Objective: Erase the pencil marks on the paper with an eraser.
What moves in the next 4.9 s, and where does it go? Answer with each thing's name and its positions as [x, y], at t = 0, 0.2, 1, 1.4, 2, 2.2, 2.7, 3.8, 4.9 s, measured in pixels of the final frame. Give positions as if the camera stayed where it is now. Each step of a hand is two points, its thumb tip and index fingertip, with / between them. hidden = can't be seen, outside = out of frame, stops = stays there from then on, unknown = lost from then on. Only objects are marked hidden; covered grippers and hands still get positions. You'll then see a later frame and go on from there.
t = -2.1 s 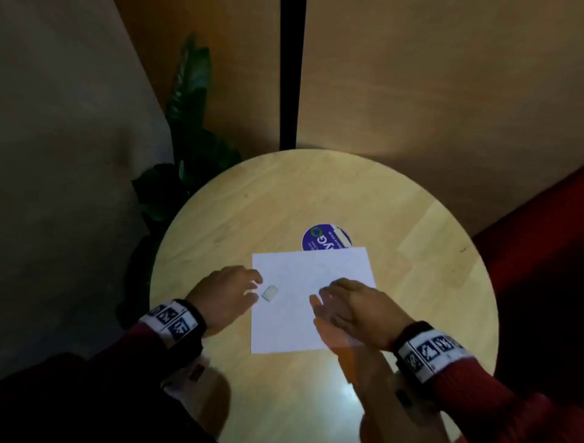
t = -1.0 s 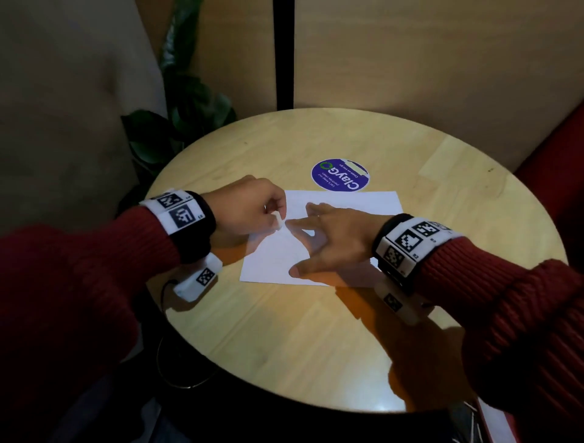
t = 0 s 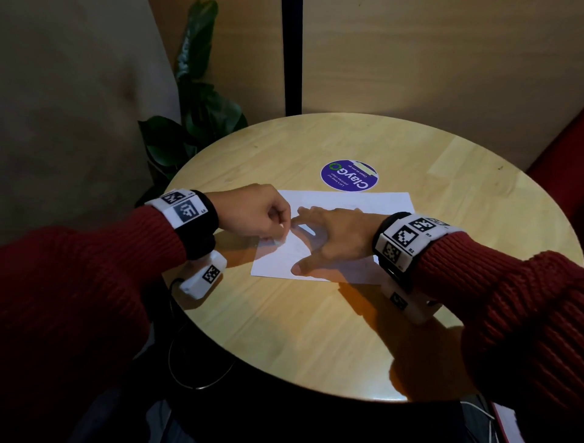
small white eraser: [281, 232] [281, 238] [276, 230] [277, 232] [276, 237] [278, 232] [291, 250] [306, 246] [306, 260]
left hand: [282, 238]/[284, 238] [282, 242]/[285, 243] [280, 235]/[281, 235] [282, 236]/[282, 236] [281, 242]/[281, 241] [283, 236]/[284, 236] [294, 255]/[296, 254] [302, 248]/[309, 248] [302, 263]/[311, 263]
right hand: [292, 268]/[289, 220] [293, 269]/[289, 219] [292, 269]/[294, 225] [292, 270]/[290, 222] [292, 273]/[290, 221] [294, 274]/[290, 223] [291, 277]/[298, 230] [304, 273]/[303, 214] [305, 277]/[308, 212]

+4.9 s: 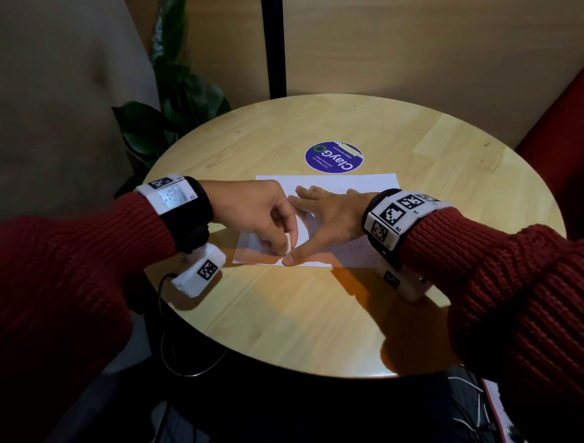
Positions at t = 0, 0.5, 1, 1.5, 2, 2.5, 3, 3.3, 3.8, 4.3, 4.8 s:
small white eraser: [287, 243] [280, 219] [277, 206] [281, 207] [282, 213] [277, 226] [276, 228] [272, 228] [273, 228] [287, 223] [288, 209]
left hand: [283, 245]/[292, 245] [278, 226]/[283, 227] [280, 208]/[282, 208] [284, 211]/[286, 209] [282, 217]/[286, 216] [278, 225]/[282, 225] [275, 229]/[280, 228] [273, 229]/[276, 227] [274, 230]/[276, 227] [286, 226]/[286, 225] [290, 215]/[290, 214]
right hand: [286, 259]/[290, 195] [286, 259]/[292, 195] [286, 262]/[291, 196] [288, 265]/[287, 197] [285, 258]/[283, 205] [286, 260]/[279, 201] [286, 263]/[277, 200] [286, 264]/[279, 199] [285, 257]/[280, 201] [287, 258]/[297, 195] [286, 261]/[294, 195]

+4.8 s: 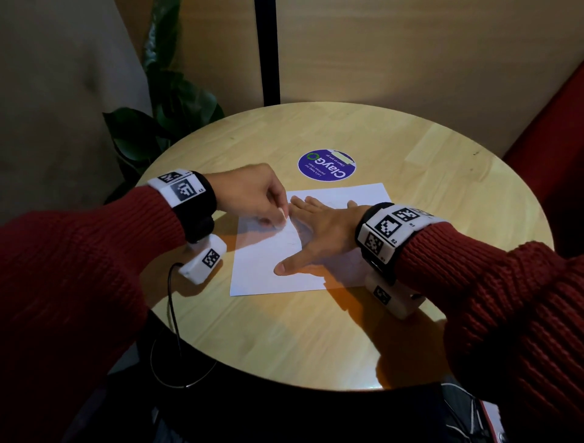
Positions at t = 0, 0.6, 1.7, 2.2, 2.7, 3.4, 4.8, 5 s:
small white eraser: [281, 217] [281, 234] [261, 207] [248, 213] [267, 218] [305, 223] [299, 212] [308, 226]
white paper sheet with pencil scribbles: [315, 237] [316, 237] [315, 238] [316, 239] [314, 248] [288, 281] [283, 277] [282, 278]
left hand: [283, 223]/[283, 222] [281, 228]/[281, 227] [266, 213]/[265, 212] [252, 212]/[250, 213] [271, 219]/[270, 219] [302, 221]/[302, 219] [303, 212]/[302, 209] [308, 226]/[309, 223]
right hand: [278, 270]/[287, 204] [279, 270]/[284, 202] [281, 275]/[283, 206] [282, 275]/[284, 206] [278, 254]/[295, 224] [296, 261]/[297, 198] [293, 261]/[306, 195] [293, 263]/[300, 198]

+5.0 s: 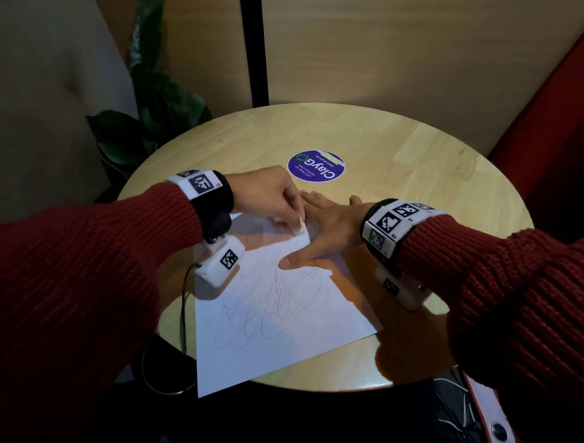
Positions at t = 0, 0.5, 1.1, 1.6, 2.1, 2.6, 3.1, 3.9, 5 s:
small white eraser: [298, 227] [296, 234] [288, 218] [295, 221] [288, 232] [283, 238] [284, 236] [277, 243] [289, 212]
left hand: [299, 227]/[299, 225] [296, 232]/[298, 229] [291, 223]/[292, 221] [295, 223]/[295, 220] [288, 232]/[291, 230] [283, 235]/[285, 233] [284, 233]/[285, 230] [275, 239]/[276, 236] [290, 212]/[288, 211]
right hand: [284, 264]/[290, 200] [283, 264]/[293, 199] [282, 264]/[298, 197] [282, 264]/[296, 197] [282, 266]/[284, 202] [280, 265]/[285, 200] [279, 263]/[281, 198] [279, 266]/[274, 207] [279, 266]/[298, 194]

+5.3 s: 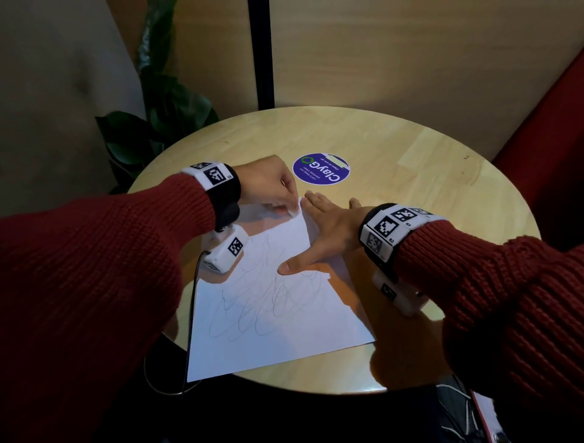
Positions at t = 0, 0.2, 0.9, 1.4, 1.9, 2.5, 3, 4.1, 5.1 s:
small white eraser: [293, 210] [296, 227] [279, 232] [271, 234] [266, 226] [265, 245] [260, 250] [260, 230] [260, 245]
white paper sheet with pencil scribbles: [272, 278] [272, 278] [276, 277] [270, 275] [270, 274] [270, 273] [270, 272] [277, 271] [284, 269]
left hand: [296, 212]/[293, 211] [296, 225]/[295, 224] [277, 235]/[277, 232] [272, 236]/[274, 235] [269, 231]/[269, 230] [266, 245]/[266, 243] [261, 249]/[263, 248] [263, 233]/[262, 233] [258, 244]/[261, 242]
right hand: [283, 268]/[302, 196] [282, 268]/[299, 197] [274, 255]/[267, 209] [268, 267]/[264, 212] [266, 268]/[263, 208] [268, 268]/[267, 207] [269, 268]/[273, 206] [275, 269]/[282, 221] [274, 267]/[266, 217]

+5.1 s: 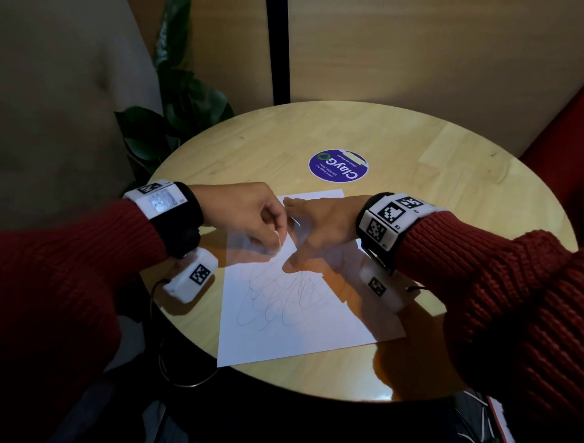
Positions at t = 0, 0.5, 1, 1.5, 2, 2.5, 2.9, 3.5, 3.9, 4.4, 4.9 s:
small white eraser: [276, 243] [277, 239] [280, 241] [273, 236] [270, 235] [258, 231] [254, 232] [257, 232] [267, 252] [269, 224] [271, 225]
white paper sheet with pencil scribbles: [299, 269] [321, 266] [321, 265] [320, 266] [320, 265] [317, 266] [317, 266] [317, 267] [317, 267] [313, 254] [312, 250]
left hand: [274, 242]/[276, 241] [277, 240]/[280, 238] [280, 242]/[285, 242] [276, 243]/[277, 238] [271, 242]/[274, 239] [265, 230]/[262, 230] [260, 231]/[255, 231] [265, 230]/[261, 231] [270, 248]/[271, 248] [272, 230]/[280, 226] [274, 232]/[280, 230]
right hand: [290, 266]/[282, 214] [286, 263]/[290, 214] [279, 268]/[281, 204] [277, 269]/[271, 215] [278, 268]/[270, 215] [266, 266]/[273, 222] [266, 271]/[273, 207] [267, 276]/[271, 208] [268, 278]/[267, 212] [289, 259]/[282, 212] [281, 283]/[270, 216]

